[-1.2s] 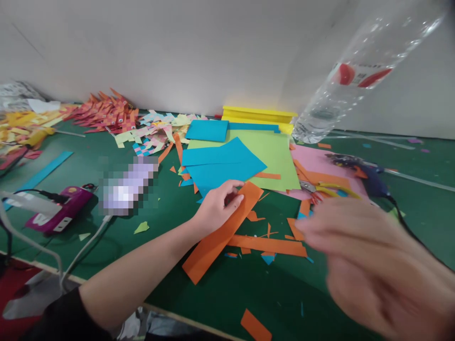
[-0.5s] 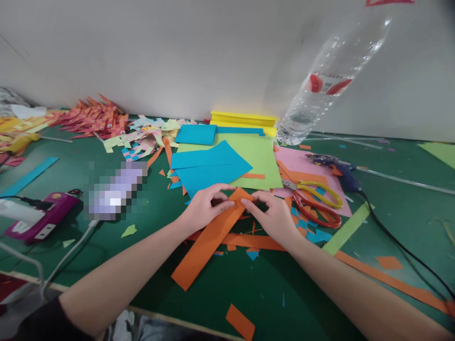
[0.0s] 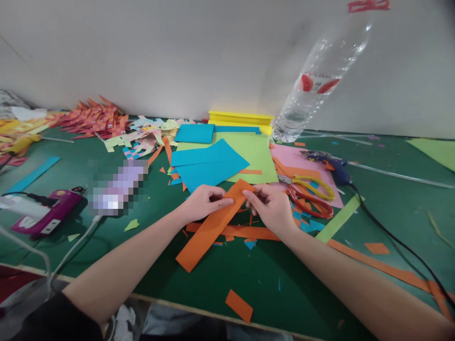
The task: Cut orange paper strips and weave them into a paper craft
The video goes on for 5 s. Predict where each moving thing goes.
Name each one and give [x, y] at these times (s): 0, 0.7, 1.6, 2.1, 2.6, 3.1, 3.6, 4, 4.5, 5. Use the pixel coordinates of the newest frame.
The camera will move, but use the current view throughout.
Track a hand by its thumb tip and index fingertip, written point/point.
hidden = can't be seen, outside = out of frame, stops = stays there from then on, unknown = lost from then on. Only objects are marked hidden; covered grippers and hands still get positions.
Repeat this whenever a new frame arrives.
wide folded orange paper strip: [215, 224] [218, 225] [228, 222] [234, 208] [233, 207] [234, 207] [223, 199] stops
left hand: [235, 199]/[212, 206] [235, 197]/[217, 205] [225, 184]/[222, 186] [221, 180]/[221, 183] [223, 181]/[215, 192] [222, 178]/[213, 191] [213, 172]/[210, 179] [212, 171]/[208, 180] [212, 171]/[209, 180] [224, 181]/[223, 184]
right hand: [243, 191]/[248, 203] [233, 201]/[239, 211] [231, 208]/[238, 215] [230, 208]/[247, 216] [231, 206]/[248, 216] [231, 203]/[249, 214] [229, 210]/[244, 216] [230, 206]/[238, 216] stops

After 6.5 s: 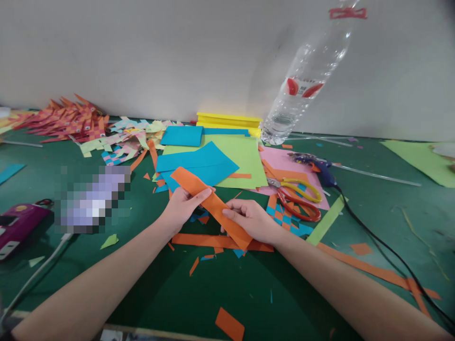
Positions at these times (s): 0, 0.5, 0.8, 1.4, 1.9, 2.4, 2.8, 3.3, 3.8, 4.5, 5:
wide folded orange paper strip: [213, 205] [213, 204] [213, 206] [215, 211] [217, 214] [227, 224] [229, 237] [234, 247] [236, 254] [237, 256] [237, 261]
left hand: [212, 190]/[213, 191] [212, 189]/[214, 191] [216, 195]/[216, 195] [218, 198]/[218, 200] [217, 196]/[212, 204] [205, 184]/[199, 197] [214, 193]/[209, 204] [217, 197]/[211, 206] [219, 199]/[210, 208] [222, 204]/[213, 214] [219, 200]/[210, 215]
right hand: [220, 210]/[223, 220] [220, 211]/[224, 221] [220, 212]/[225, 221] [220, 215]/[227, 223] [221, 213]/[228, 224] [226, 220]/[246, 222] [222, 212]/[229, 223] [220, 217]/[230, 223] [219, 224]/[232, 227] [218, 218]/[230, 226] [218, 227]/[227, 228]

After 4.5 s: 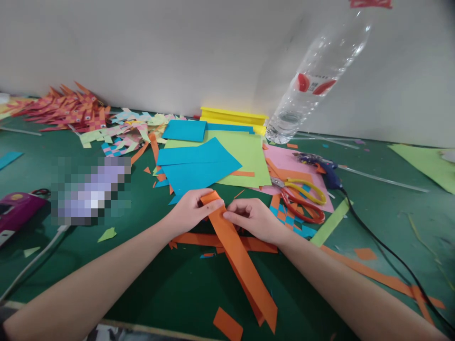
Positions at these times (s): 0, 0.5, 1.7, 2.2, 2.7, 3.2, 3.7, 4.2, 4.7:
wide folded orange paper strip: [238, 256] [238, 260] [214, 211] [212, 206] [194, 191] [194, 189] [192, 186] stops
left hand: [225, 201]/[214, 211] [222, 198]/[211, 212] [185, 167]/[181, 167] [219, 193]/[221, 201] [197, 174]/[199, 183] [196, 172]/[205, 179] [220, 196]/[219, 202] [220, 195]/[218, 200] [214, 187]/[214, 193]
right hand: [220, 216]/[232, 224] [219, 225]/[228, 226] [221, 215]/[228, 223] [222, 214]/[228, 222] [222, 210]/[227, 218] [222, 211]/[227, 219] [222, 210]/[226, 217] [222, 212]/[229, 220] [221, 214]/[236, 225]

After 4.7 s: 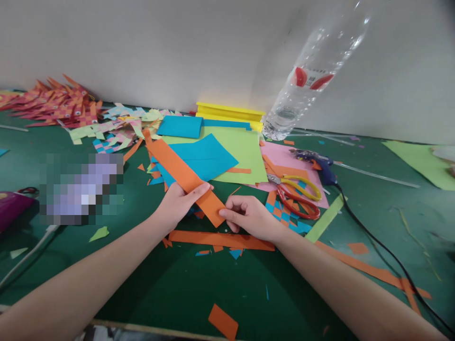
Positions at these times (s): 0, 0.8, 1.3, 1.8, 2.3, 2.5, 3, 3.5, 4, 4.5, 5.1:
wide folded orange paper strip: [188, 181] [186, 188] [191, 183] [183, 173] [189, 174] [190, 178] [207, 205] [211, 206] [215, 207] stops
left hand: [209, 184]/[209, 190] [160, 152]/[165, 160] [184, 163]/[183, 166] [190, 173]/[189, 173] [190, 170]/[194, 169] [195, 169]/[201, 175] [207, 192]/[211, 188] [217, 217]/[224, 199] [216, 217]/[225, 208] [215, 207]/[222, 202] [211, 202]/[219, 199]
right hand: [217, 211]/[231, 222] [218, 210]/[231, 221] [219, 206]/[229, 219] [225, 197]/[227, 215] [223, 198]/[224, 215] [222, 199]/[225, 215] [221, 202]/[223, 215] [225, 199]/[224, 214] [224, 200]/[224, 214] [240, 188]/[235, 201] [294, 183]/[295, 181]

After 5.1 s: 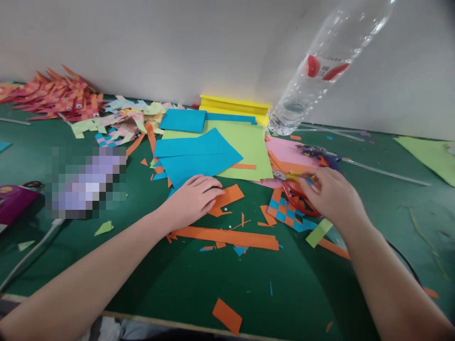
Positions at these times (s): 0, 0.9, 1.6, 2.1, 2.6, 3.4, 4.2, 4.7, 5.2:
red and yellow handled scissors: [291, 184] [292, 183] [316, 170] [299, 177] [274, 202] stops
right hand: [301, 180]/[302, 178] [291, 188]/[297, 180] [313, 183]/[328, 169] [298, 189]/[308, 170] [281, 212]/[276, 194] stops

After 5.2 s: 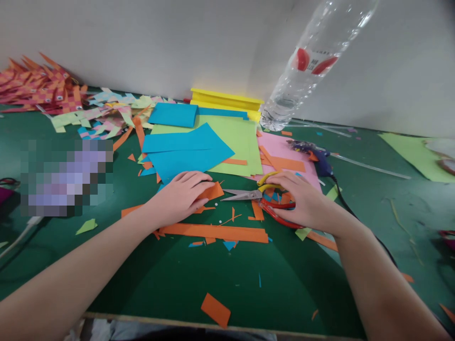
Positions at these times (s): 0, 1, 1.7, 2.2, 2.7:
right hand: [271, 207]/[263, 189] [269, 207]/[261, 190] [269, 207]/[259, 193] [273, 207]/[260, 193] [264, 212]/[254, 195]

